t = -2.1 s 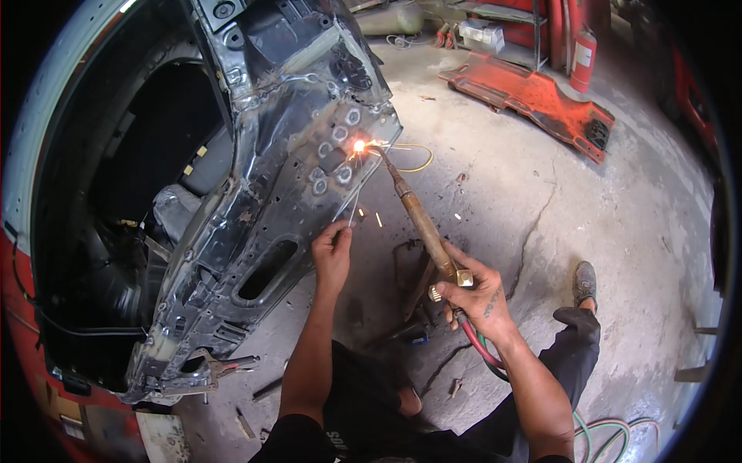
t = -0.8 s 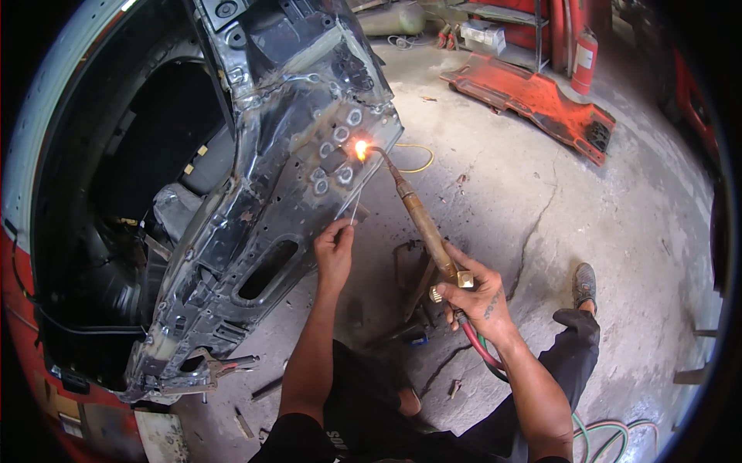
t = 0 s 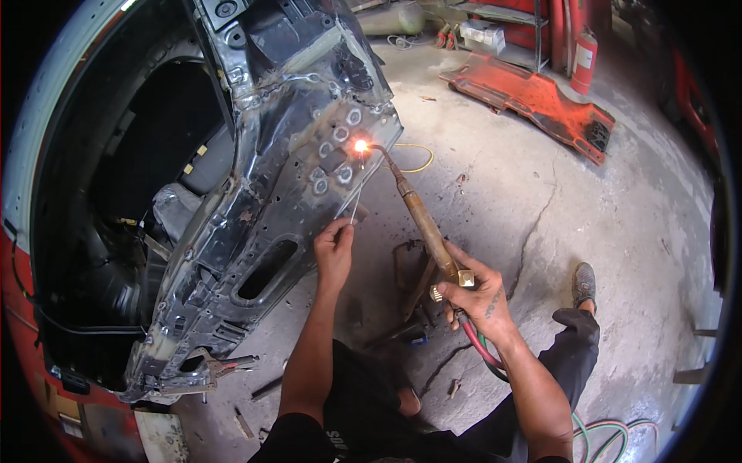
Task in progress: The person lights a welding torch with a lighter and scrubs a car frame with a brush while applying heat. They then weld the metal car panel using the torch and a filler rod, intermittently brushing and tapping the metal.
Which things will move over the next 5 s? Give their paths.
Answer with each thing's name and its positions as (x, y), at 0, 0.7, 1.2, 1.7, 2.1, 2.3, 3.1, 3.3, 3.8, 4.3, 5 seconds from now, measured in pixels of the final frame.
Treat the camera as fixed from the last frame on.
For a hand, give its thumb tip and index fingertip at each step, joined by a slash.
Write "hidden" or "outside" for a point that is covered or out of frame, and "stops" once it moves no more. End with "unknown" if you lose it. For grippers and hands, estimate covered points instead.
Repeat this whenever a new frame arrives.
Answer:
right hand: (439, 288)/(444, 246) (437, 288)/(443, 246) (445, 278)/(444, 248) stops

